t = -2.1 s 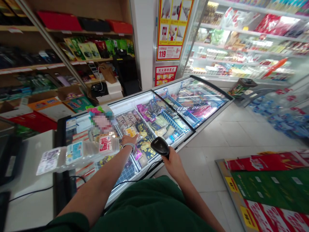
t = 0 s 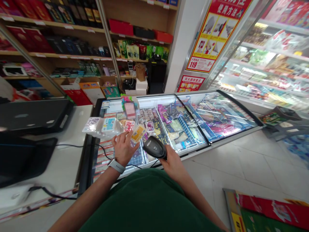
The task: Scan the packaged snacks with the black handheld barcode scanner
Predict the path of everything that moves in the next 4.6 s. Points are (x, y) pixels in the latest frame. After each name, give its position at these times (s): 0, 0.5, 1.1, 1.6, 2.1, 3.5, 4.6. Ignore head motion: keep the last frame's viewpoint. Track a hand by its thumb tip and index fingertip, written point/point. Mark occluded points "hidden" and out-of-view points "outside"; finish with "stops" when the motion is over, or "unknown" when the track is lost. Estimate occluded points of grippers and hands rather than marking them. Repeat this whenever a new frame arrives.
black handheld barcode scanner: (155, 148) (155, 147) (155, 147) (155, 146) (155, 145) (171, 144) (171, 143)
clear pack with yellow label: (138, 133) (138, 133) (137, 133) (137, 133) (130, 127) (129, 125) (129, 125)
left hand: (137, 142)/(132, 131) (138, 141)/(133, 131) (137, 141)/(132, 131) (137, 141)/(132, 131) (134, 135)/(125, 128) (153, 137)/(146, 133) (155, 134)/(149, 128)
right hand: (162, 157)/(160, 152) (162, 155)/(160, 151) (162, 155)/(160, 150) (162, 154)/(160, 150) (161, 153)/(160, 149) (174, 152)/(174, 149) (174, 151)/(175, 147)

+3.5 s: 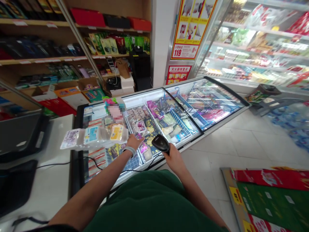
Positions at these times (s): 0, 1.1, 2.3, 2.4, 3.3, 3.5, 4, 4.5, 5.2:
black handheld barcode scanner: (161, 144) (162, 142) (146, 149) (147, 150) (144, 150) (145, 149) stops
clear pack with purple label: (140, 127) (142, 130) (119, 139) (118, 140) (116, 141) (117, 140) (118, 139) (118, 140) (114, 133)
left hand: (143, 138)/(135, 135) (146, 134)/(138, 129) (109, 143)/(120, 141) (106, 144)/(119, 141) (105, 145)/(117, 144) (106, 145)/(118, 143) (107, 145)/(119, 141) (106, 145)/(118, 142) (118, 141)/(111, 133)
right hand: (165, 151)/(165, 148) (166, 150)/(166, 146) (153, 157)/(152, 152) (152, 158)/(152, 153) (150, 158)/(150, 153) stops

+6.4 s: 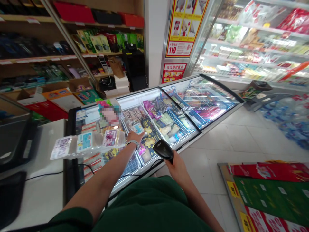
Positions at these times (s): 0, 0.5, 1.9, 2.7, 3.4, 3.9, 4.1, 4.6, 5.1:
black handheld barcode scanner: (163, 150) (163, 149) (154, 154) (148, 161) (145, 161) stops
clear pack with blue label: (138, 129) (138, 128) (124, 143) (117, 142) (117, 142) (117, 142) (117, 141) (116, 141) (112, 140)
left hand: (145, 133)/(133, 132) (144, 131)/(135, 129) (123, 156)/(115, 146) (117, 155)/(107, 146) (116, 155)/(107, 146) (118, 154)/(107, 145) (118, 154)/(107, 146) (117, 154)/(106, 145) (115, 153)/(102, 146)
right hand: (167, 158)/(167, 154) (167, 158)/(166, 151) (159, 163)/(159, 158) (156, 170)/(154, 165) (154, 169)/(151, 164) (154, 169)/(151, 162) stops

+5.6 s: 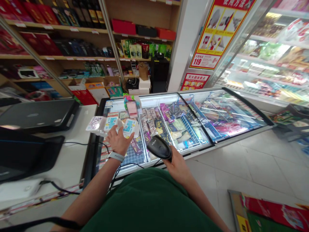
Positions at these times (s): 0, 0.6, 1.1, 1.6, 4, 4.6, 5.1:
black handheld barcode scanner: (159, 148) (163, 140) (134, 137) (85, 144) (98, 155) (105, 151) (114, 153)
clear pack with blue label: (129, 126) (128, 127) (128, 127) (128, 127) (126, 127) (134, 128) (143, 130)
left hand: (132, 133)/(124, 127) (159, 152)/(158, 143) (139, 147)/(141, 143) (79, 153)/(85, 144) (95, 166)/(99, 159) (103, 162)/(106, 153) (111, 163)/(114, 156)
right hand: (165, 157)/(164, 151) (162, 150)/(164, 142) (144, 160)/(145, 148) (140, 156)/(142, 153) (123, 132)/(128, 135) (137, 132)/(139, 132) (146, 135)/(149, 134)

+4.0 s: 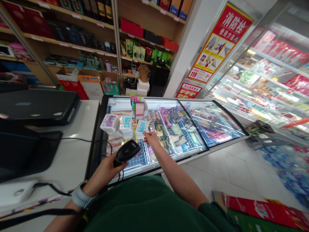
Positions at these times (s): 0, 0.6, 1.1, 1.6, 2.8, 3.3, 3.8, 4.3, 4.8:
black handheld barcode scanner: (127, 153) (133, 149) (141, 151) (143, 152) (142, 151) (136, 148) (131, 147) (124, 153) (119, 155)
clear pack with blue label: (142, 127) (153, 129) (161, 131) (160, 132) (163, 132) (163, 130) (162, 127) (160, 130) (160, 130)
left hand: (128, 163)/(126, 157) (133, 159)/(132, 152) (140, 161)/(139, 154) (142, 161)/(141, 155) (141, 160)/(140, 154) (135, 157)/(135, 152) (132, 156)/(131, 151) (125, 163)/(124, 159) (120, 166)/(119, 161)
right hand: (143, 132)/(146, 136) (158, 132)/(158, 134) (168, 136)/(167, 136) (166, 136)/(166, 136) (168, 135)/(168, 136) (167, 129)/(167, 130) (165, 128)/(167, 129) (133, 131)/(147, 121) (137, 132)/(146, 124)

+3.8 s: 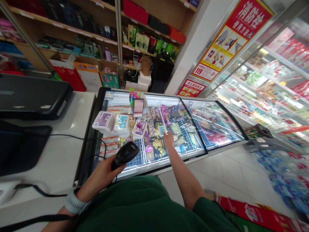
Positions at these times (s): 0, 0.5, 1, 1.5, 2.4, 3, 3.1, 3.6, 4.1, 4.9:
black handheld barcode scanner: (126, 154) (117, 162) (110, 164) (118, 156) (137, 149) (137, 149) (139, 150) (142, 152) (139, 124) (150, 156)
clear pack with purple label: (140, 128) (140, 128) (139, 127) (154, 131) (161, 135) (160, 135) (160, 135) (160, 135) (161, 131) (162, 135)
clear pack with blue label: (162, 130) (191, 149) stops
left hand: (125, 165)/(125, 158) (117, 174)/(117, 167) (111, 179)/(111, 170) (119, 171)/(118, 163) (136, 163)/(135, 152) (134, 161)/(135, 150) (137, 162)/(138, 151) (141, 165)/(142, 152) (130, 142)/(134, 128) (146, 170)/(148, 154)
right hand: (165, 131)/(167, 131) (129, 135)/(146, 124) (134, 135)/(144, 127) (158, 137)/(155, 137) (169, 144)/(162, 143) (168, 145)/(162, 143) (169, 145)/(163, 143) (170, 145)/(164, 144) (173, 143)/(166, 140) (174, 147)/(168, 145)

